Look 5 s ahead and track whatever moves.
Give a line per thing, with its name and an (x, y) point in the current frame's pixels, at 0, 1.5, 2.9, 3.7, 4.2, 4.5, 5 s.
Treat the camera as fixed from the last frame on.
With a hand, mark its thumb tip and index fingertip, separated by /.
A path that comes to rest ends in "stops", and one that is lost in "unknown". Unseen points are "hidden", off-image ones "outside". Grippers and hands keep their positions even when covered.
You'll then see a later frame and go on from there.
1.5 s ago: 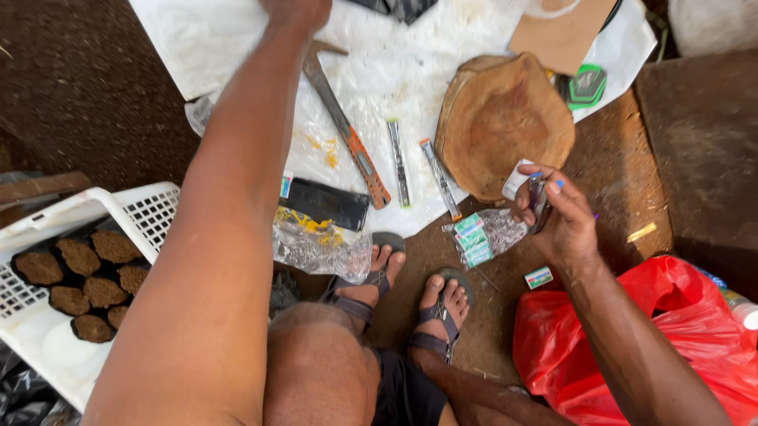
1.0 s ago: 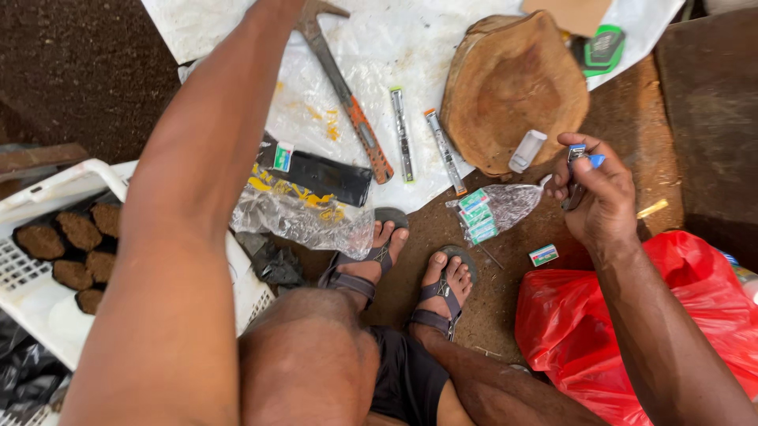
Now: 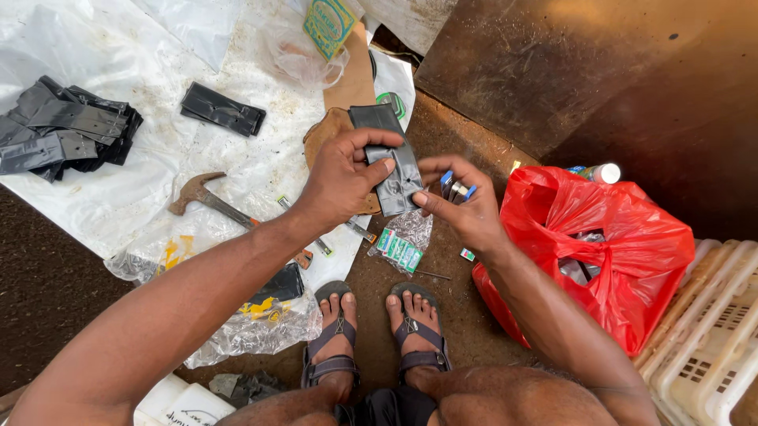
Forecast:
small blue and metal stapler: (457, 189) (461, 166) (471, 162) (450, 187) (453, 182) (454, 177) (481, 153)
stack of black plastic seedling bags: (386, 160) (419, 147) (424, 175) (413, 166) (420, 171) (422, 178) (429, 177)
left hand: (394, 163)/(401, 141) (410, 189)/(425, 144) (417, 189)/(423, 168) (412, 162)/(417, 159) (403, 203)/(419, 158) (408, 208)/(424, 165) (402, 199)/(424, 168)
right hand: (417, 198)/(421, 170) (425, 172)/(430, 168) (438, 163)/(440, 169) (407, 198)/(420, 175) (417, 213)/(427, 183) (421, 188)/(428, 181) (455, 143)/(456, 150)

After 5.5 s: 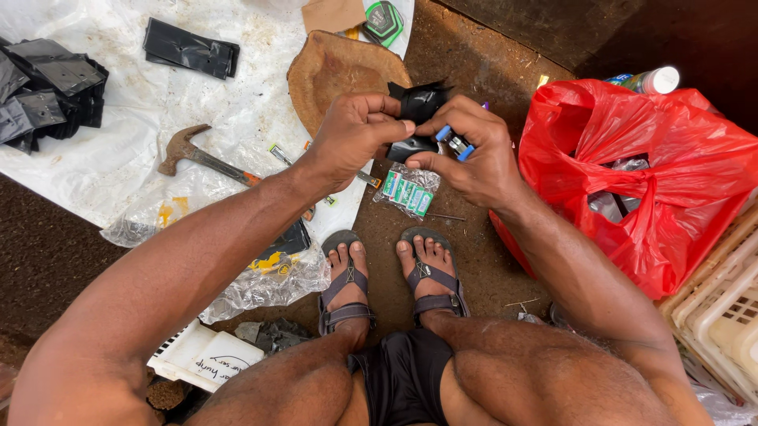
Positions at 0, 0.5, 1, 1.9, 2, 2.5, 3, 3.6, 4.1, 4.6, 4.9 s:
small blue and metal stapler: (455, 143) (471, 118) (484, 144) (479, 107) (477, 110) (446, 153) (470, 112) (446, 156) (468, 118) (440, 159) (450, 154)
stack of black plastic seedling bags: (416, 122) (422, 136) (410, 126) (422, 138) (426, 138) (408, 126) (417, 143) (407, 128) (417, 147) (404, 133) (408, 138)
left hand: (410, 126)/(415, 118) (411, 169)/(418, 123) (402, 119)/(402, 123) (410, 179)/(418, 133) (412, 159)/(416, 136) (399, 118)/(403, 128) (406, 179)/(409, 132) (404, 121)/(407, 134) (406, 183)/(412, 143) (401, 124)/(401, 138) (407, 177)/(406, 140)
right hand: (411, 164)/(424, 136) (434, 124)/(440, 132) (427, 143)/(440, 131) (445, 105)/(445, 112) (441, 106)/(444, 112) (401, 172)/(409, 145) (431, 119)/(437, 127) (402, 175)/(410, 148) (430, 125)/(434, 127) (398, 183)/(405, 152) (410, 165)/(417, 159)

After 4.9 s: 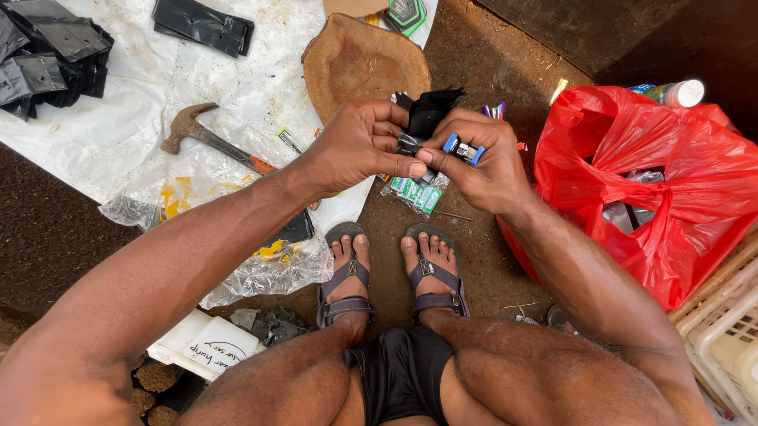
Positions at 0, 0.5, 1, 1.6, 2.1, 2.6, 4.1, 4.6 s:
small blue and metal stapler: (464, 150) (482, 124) (471, 149) (487, 120) (457, 165) (476, 135) (497, 133) (457, 162)
stack of black plastic seedling bags: (423, 130) (424, 138) (421, 139) (432, 150) (421, 132) (425, 152) (419, 145) (419, 132)
left hand: (419, 171)/(419, 133) (413, 174)/(421, 137) (415, 178)/(424, 129) (422, 176)/(426, 143) (416, 122)/(418, 136) (416, 186)/(422, 145) (415, 135)/(414, 142) (417, 163)/(416, 139)
right hand: (422, 158)/(430, 153) (440, 120)/(453, 110) (423, 163)/(427, 149) (444, 125)/(451, 119) (414, 176)/(422, 152) (437, 147)/(440, 148) (451, 127)/(461, 116) (421, 170)/(428, 161)

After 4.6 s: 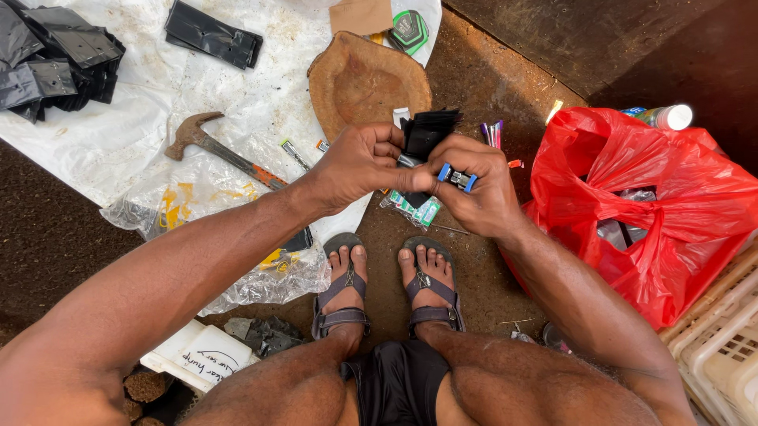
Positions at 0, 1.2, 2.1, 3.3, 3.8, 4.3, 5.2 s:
small blue and metal stapler: (457, 179) (462, 171) (452, 177) (480, 140) (455, 184) (451, 177) (465, 156)
stack of black plastic seedling bags: (422, 149) (422, 162) (410, 158) (419, 169) (409, 155) (412, 169) (421, 173)
left hand: (419, 178)/(418, 156) (419, 200)/(421, 162) (399, 169)/(407, 154) (411, 200)/(420, 166) (402, 188)/(411, 150) (405, 202)/(417, 165) (404, 211)/(421, 166)
right hand: (422, 185)/(429, 177) (423, 184)/(426, 178) (414, 183)/(422, 129) (443, 142)/(449, 136) (420, 184)/(418, 159) (417, 177)/(420, 156) (427, 164)/(430, 163)

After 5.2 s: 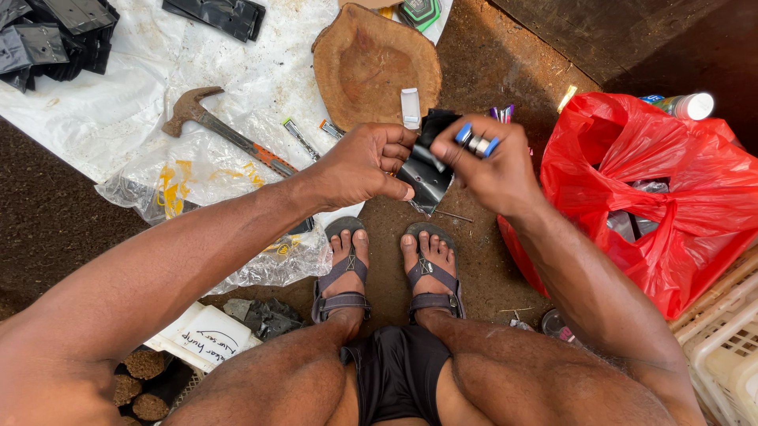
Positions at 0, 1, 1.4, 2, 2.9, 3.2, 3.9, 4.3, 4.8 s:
small blue and metal stapler: (476, 142) (461, 164) (476, 138) (450, 174) (481, 133) (505, 155) (465, 165) (478, 141) (503, 151)
stack of black plastic seedling bags: (429, 159) (420, 143) (428, 162) (413, 145) (425, 154) (414, 153) (422, 145) (420, 155) (417, 155)
left hand: (410, 198)/(429, 151) (419, 188)/(418, 154) (416, 178)/(421, 163) (414, 131)/(410, 153) (417, 178)/(419, 158) (415, 134)/(405, 155) (415, 187)/(414, 150) (410, 194)/(414, 156) (415, 140)/(409, 157)
right hand: (436, 149)/(439, 148) (423, 178)/(424, 172) (436, 146)/(439, 148) (406, 185)/(415, 168) (440, 136)/(445, 140) (453, 135)/(460, 131) (423, 177)/(425, 171) (436, 143)/(439, 146) (459, 140)/(468, 121)

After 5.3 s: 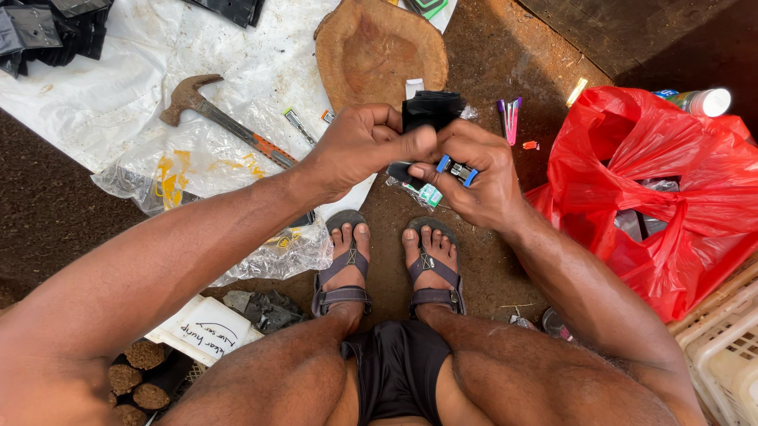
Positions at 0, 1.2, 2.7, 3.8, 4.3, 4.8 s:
small blue and metal stapler: (457, 172) (509, 142) (491, 133) (444, 175) (461, 150) (463, 143)
stack of black plastic seedling bags: (425, 125) (415, 145) (419, 135) (410, 136) (417, 133) (418, 131)
left hand: (424, 137)/(419, 140) (414, 120)/(405, 145) (416, 140)/(412, 135) (414, 116)/(409, 144) (409, 175)/(410, 134) (411, 176)/(413, 132)
right hand: (414, 173)/(428, 163) (457, 129)/(464, 123) (443, 136)/(432, 122) (402, 179)/(411, 162) (421, 152)/(426, 150) (422, 155)/(426, 150)

